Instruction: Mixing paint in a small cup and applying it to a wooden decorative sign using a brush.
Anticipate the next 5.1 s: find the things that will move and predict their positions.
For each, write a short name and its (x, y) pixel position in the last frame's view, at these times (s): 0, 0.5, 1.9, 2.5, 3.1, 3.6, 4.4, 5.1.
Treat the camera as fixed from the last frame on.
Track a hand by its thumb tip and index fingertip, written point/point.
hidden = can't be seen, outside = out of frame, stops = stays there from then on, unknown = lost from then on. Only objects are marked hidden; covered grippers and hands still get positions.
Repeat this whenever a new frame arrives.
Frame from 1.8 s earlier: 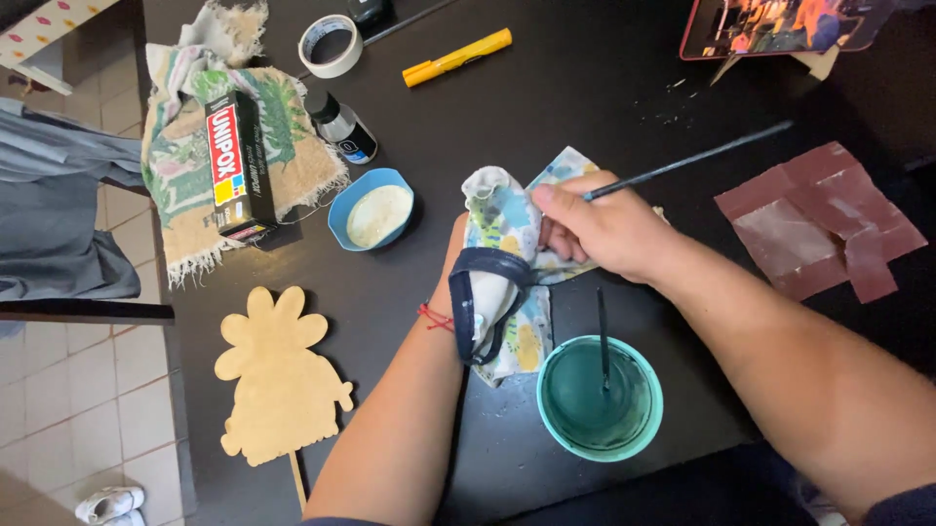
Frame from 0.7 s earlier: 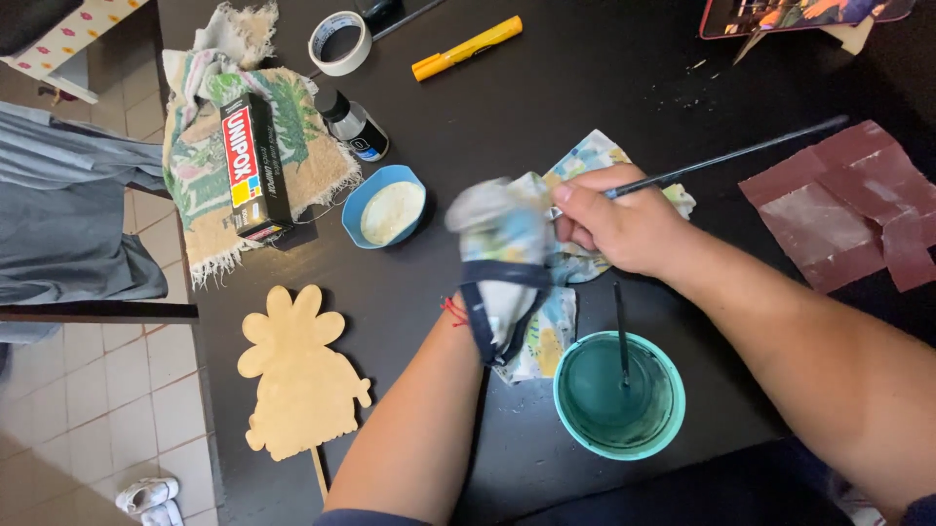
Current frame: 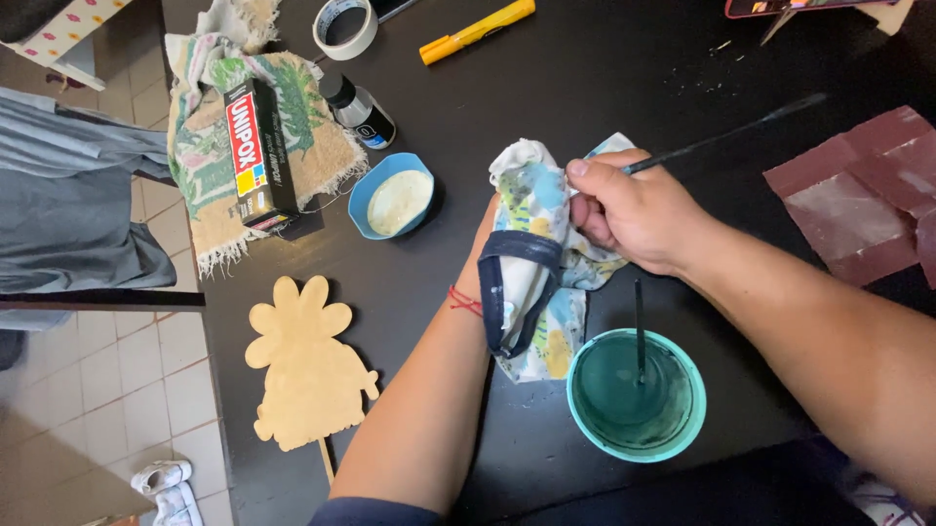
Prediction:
long black paintbrush: (673, 155) (674, 159) (725, 170) (807, 109) (764, 98) (709, 127) (686, 134) (704, 171)
patterned baby shirt rag with navy collar: (544, 256) (548, 260) (555, 247) (567, 218) (563, 141) stops
teal plastic cup with a brush in it: (635, 393) (635, 393) (635, 393) (635, 393) (635, 393) (634, 392) (440, 39) (445, 92)
left hand: (533, 176)/(547, 187) (532, 179)/(548, 194) (538, 183)/(560, 212) (487, 156)/(534, 203) (458, 291)/(477, 243) (687, 492)/(534, 305) (470, 19)/outside (338, 341)/(258, 263)
right hand: (570, 165)/(571, 216) (574, 171)/(574, 222) (571, 177)/(582, 212) (639, 92)/(620, 149) (627, 83)/(623, 140) (581, 134)/(583, 186) (570, 144)/(573, 192) (588, 133)/(579, 165)

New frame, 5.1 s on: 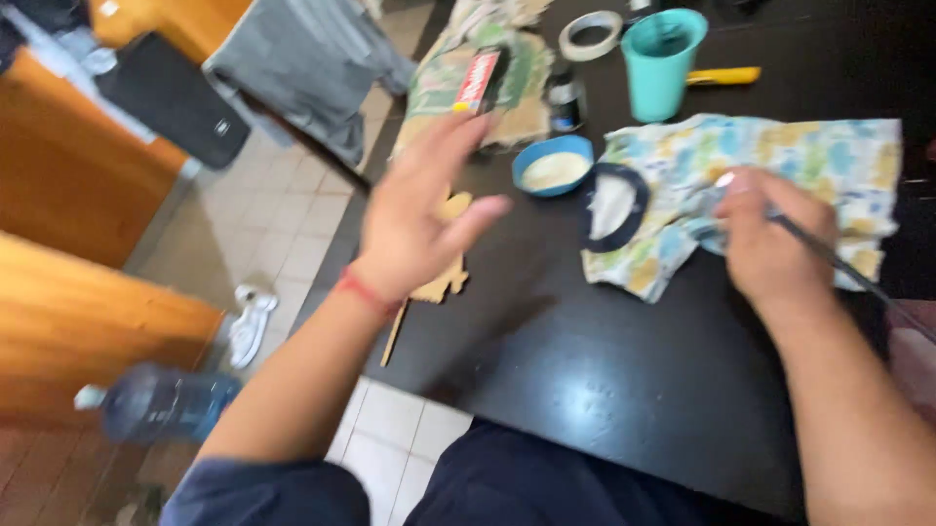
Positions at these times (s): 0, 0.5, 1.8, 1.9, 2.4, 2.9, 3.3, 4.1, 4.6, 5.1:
long black paintbrush: (826, 253) (761, 250) (750, 277) (750, 276) (748, 278) (733, 275) (716, 257) (708, 250) (680, 284) (590, 206)
wooden daisy sign on a stick: (443, 263) (443, 263) (443, 263) (443, 263) (433, 243) (426, 258) (388, 242) (394, 275) (316, 255) (311, 287)
left hand: (494, 195)/(484, 124) (355, 364)/(357, 358) (473, 249)/(421, 186) (471, 252)/(422, 186) (462, 252)/(425, 182) (421, 260)/(422, 187) (328, 258)/(408, 221) (288, 299)/(440, 218) (234, 266)/(334, 196) (235, 286)/(307, 235)
right hand: (741, 176)/(719, 202) (686, 202)/(663, 205) (652, 232)/(641, 225) (654, 229)/(642, 224) (652, 232)/(643, 222) (650, 235)/(641, 226) (663, 225)/(645, 213) (659, 239)/(652, 212) (627, 240)/(628, 207) (555, 191)/(578, 154)

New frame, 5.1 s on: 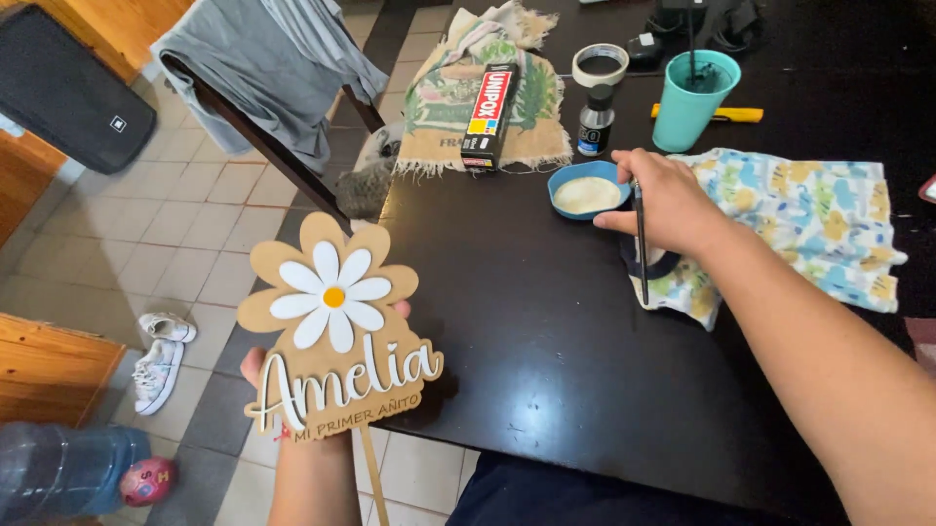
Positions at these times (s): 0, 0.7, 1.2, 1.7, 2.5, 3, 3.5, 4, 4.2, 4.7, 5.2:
long black paintbrush: (641, 238) (443, 187) hidden hidden (737, 379) (761, 318) (740, 287) (700, 290) (685, 294) (675, 296) (743, 329)
wooden daisy sign on a stick: (341, 333) (369, 354) (349, 368) (336, 377) (489, 307) (523, 325) (550, 321) (557, 332) (554, 333) stops
black Unipox glue box: (491, 114) (485, 101) (484, 102) (459, 225) (539, 317) stops
left hand: (256, 339)/(336, 269) (287, 397)/(367, 350) unknown
right hand: (601, 222)/(627, 185) (440, 164)/(475, 139) (445, 158)/(471, 118) (491, 266)/(488, 225) (637, 329)/(598, 324) (642, 322)/(614, 313) (648, 317)/(635, 302) (650, 319)/(642, 310) (645, 321)/(635, 316) (646, 323)/(634, 315) (701, 297)/(670, 287)

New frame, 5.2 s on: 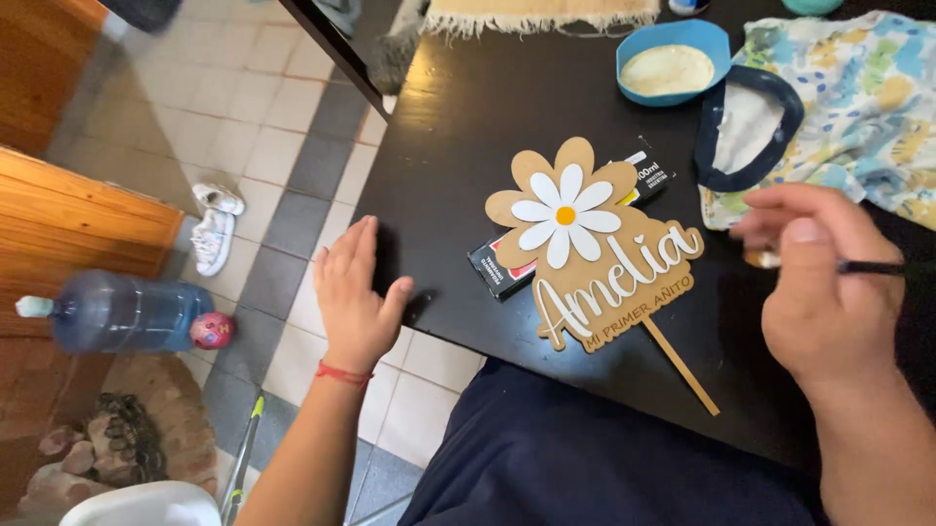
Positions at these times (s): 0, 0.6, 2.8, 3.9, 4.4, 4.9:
long black paintbrush: (848, 266) (874, 266) (272, 211) outside outside outside
left hand: (411, 277)/(373, 222) (406, 239)/(371, 212) (250, 507)/outside unknown
right hand: (801, 217)/(757, 201) (789, 186)/(803, 186) (256, 215)/(257, 210) outside outside outside

